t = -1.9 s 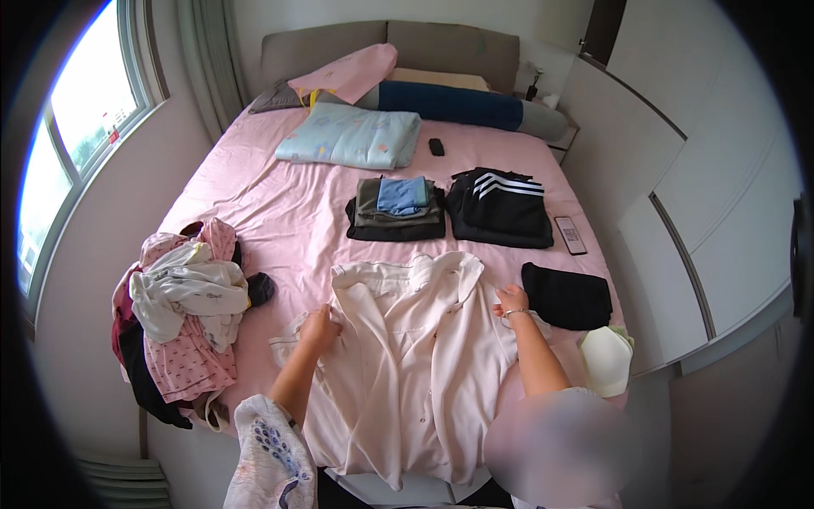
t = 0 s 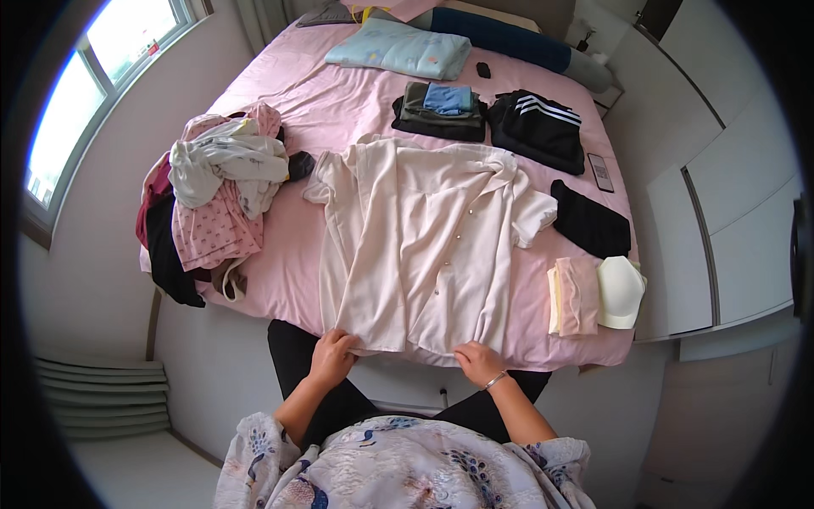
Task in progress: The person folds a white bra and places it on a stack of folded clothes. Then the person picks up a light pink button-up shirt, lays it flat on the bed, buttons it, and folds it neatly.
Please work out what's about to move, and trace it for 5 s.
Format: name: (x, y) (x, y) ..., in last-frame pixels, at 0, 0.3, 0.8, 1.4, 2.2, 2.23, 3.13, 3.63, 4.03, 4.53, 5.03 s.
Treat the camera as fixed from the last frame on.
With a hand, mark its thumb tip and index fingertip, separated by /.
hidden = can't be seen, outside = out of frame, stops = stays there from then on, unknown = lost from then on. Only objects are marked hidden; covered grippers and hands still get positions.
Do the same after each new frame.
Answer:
left hand: (353, 353)/(356, 342) (349, 329)/(338, 313) (350, 340)/(348, 338) (426, 390)/(435, 367) (331, 336)/(335, 338) (326, 335)/(330, 336) (415, 347)/(408, 337) (385, 330)/(388, 326) (384, 315)/(391, 312) (416, 354)/(417, 343) (436, 333)/(431, 334)
right hand: (458, 352)/(456, 350) (490, 330)/(493, 333) (421, 342)/(423, 339) (438, 309)/(415, 317) (428, 324)/(433, 320) (429, 323)/(434, 320) (423, 335)/(414, 332) (428, 356)/(430, 339) (441, 345)/(435, 344) (461, 351)/(461, 349) (479, 363)/(468, 377)

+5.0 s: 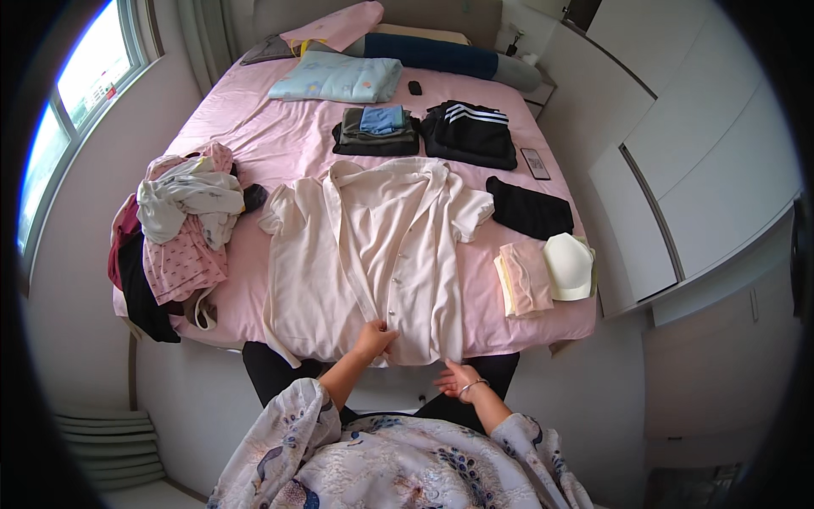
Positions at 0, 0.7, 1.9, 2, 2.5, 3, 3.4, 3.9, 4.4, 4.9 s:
light pink button-up shirt: (366, 255) (368, 256) (367, 251) (368, 253) (366, 253) (365, 248) (383, 249) (379, 241) (381, 248) (379, 234)
left hand: (398, 334)/(393, 336) (400, 352)/(396, 352) (384, 287)/(380, 269) (389, 290)/(387, 275) (383, 294)/(385, 289) (373, 278)/(373, 273) (343, 175)/(343, 163) (324, 164)/(321, 167) (336, 171)/(331, 166) (367, 177)/(349, 166)
right hand: (446, 358)/(439, 374) (476, 352)/(467, 353) (395, 286)/(406, 283) (401, 285)/(410, 284) (405, 283)/(409, 284) (405, 275)/(410, 277) (443, 187)/(456, 178) (450, 174)/(450, 171) (417, 182)/(426, 178) (430, 212)/(429, 220)

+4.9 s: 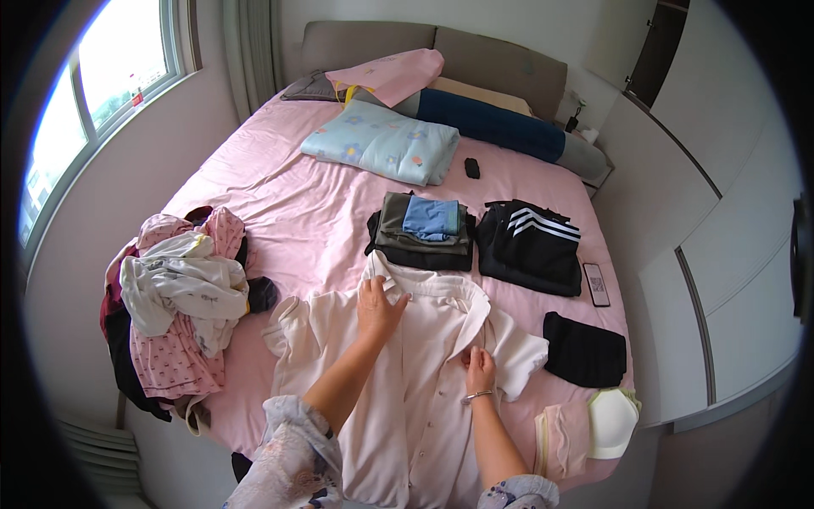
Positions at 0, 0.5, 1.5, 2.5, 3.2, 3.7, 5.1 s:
light pink button-up shirt: (410, 374) (415, 374) (402, 380) (384, 383) (390, 399) (393, 391) (392, 391)
left hand: (404, 297)/(384, 280) (389, 263)/(380, 244) (382, 284)/(360, 261) (431, 449)/(418, 444) (383, 501)/(383, 491) (380, 492)/(375, 489) outside
right hand: (473, 347)/(470, 353) (474, 283)/(480, 269) (483, 338)/(494, 323) (462, 325)/(463, 320) (445, 464)/(443, 463) (433, 471)/(434, 468) (435, 468)/(435, 474)

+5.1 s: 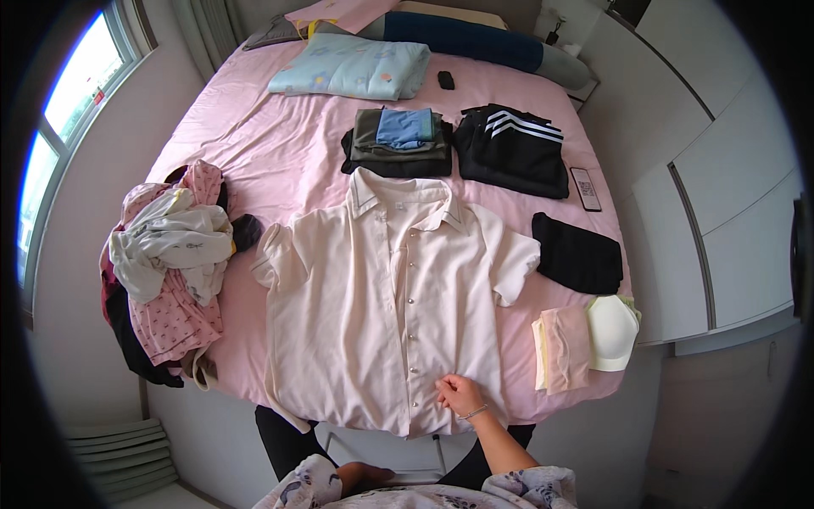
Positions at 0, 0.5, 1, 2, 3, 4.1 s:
left hand: (379, 468)/(379, 461) (362, 396)/(365, 394) (322, 391)/(326, 395) (301, 396)/(301, 401) (292, 381)/(283, 381) (247, 380)/(247, 378)
right hand: (438, 381)/(438, 388) (454, 360)/(452, 360) (500, 382)/(511, 379) (498, 363)/(499, 367) (513, 342)/(503, 349) (497, 396)/(490, 397)

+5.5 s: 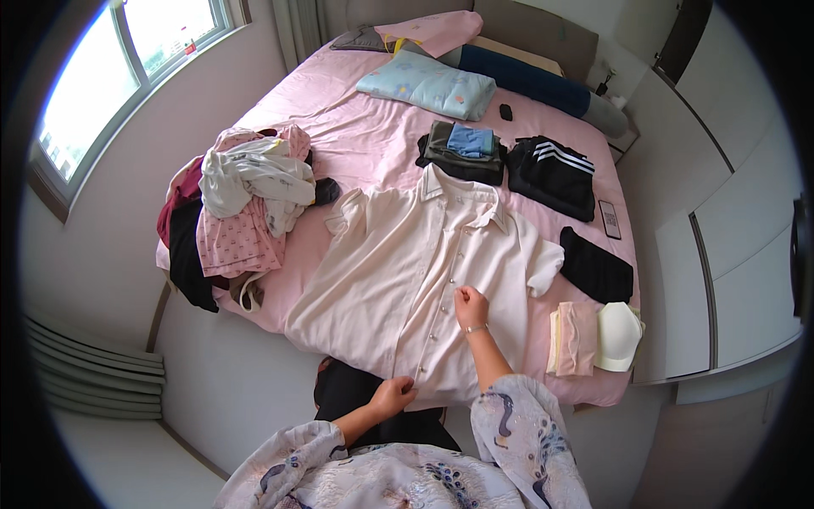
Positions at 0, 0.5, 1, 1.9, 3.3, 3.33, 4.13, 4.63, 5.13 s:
left hand: (416, 392)/(409, 390) (417, 399)/(411, 396) (402, 388)/(400, 385) (394, 359)/(384, 355) (384, 359)/(384, 356) (385, 359)/(386, 357) (400, 362)/(401, 362) (403, 363)/(402, 362) (406, 365)/(402, 363)
right hand: (458, 289)/(459, 290) (453, 289)/(455, 295) (426, 293)/(427, 290) (404, 354)/(409, 353) (406, 353)/(407, 350) (407, 354)/(407, 350) (407, 360)/(406, 358) (409, 360)/(411, 355) (411, 359)/(415, 349)

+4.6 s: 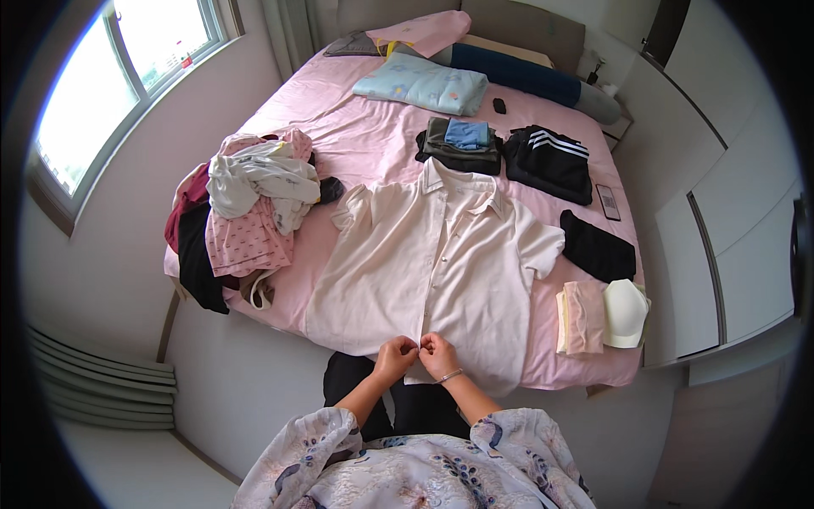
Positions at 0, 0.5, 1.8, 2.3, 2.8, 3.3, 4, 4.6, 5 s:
left hand: (416, 350)/(414, 349) (418, 351)/(415, 350) (422, 331)/(414, 325) (410, 325)/(407, 324) (414, 320)/(412, 319) (418, 319)/(419, 317) stops
right hand: (422, 347)/(423, 342) (424, 345)/(427, 336) (446, 320)/(447, 321) (427, 315)/(428, 315) (427, 313)/(428, 313) (426, 316)/(429, 317) (428, 314)/(429, 309) stops

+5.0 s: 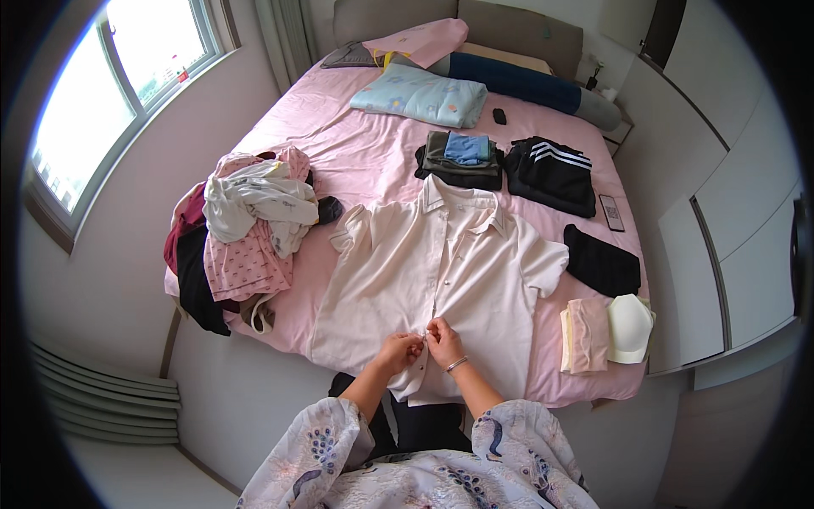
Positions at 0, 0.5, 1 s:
left hand: (420, 337)/(420, 341) (435, 320)/(425, 314) (420, 319)/(419, 319)
right hand: (430, 334)/(432, 327) (457, 316)/(459, 317) (434, 312)/(435, 314)

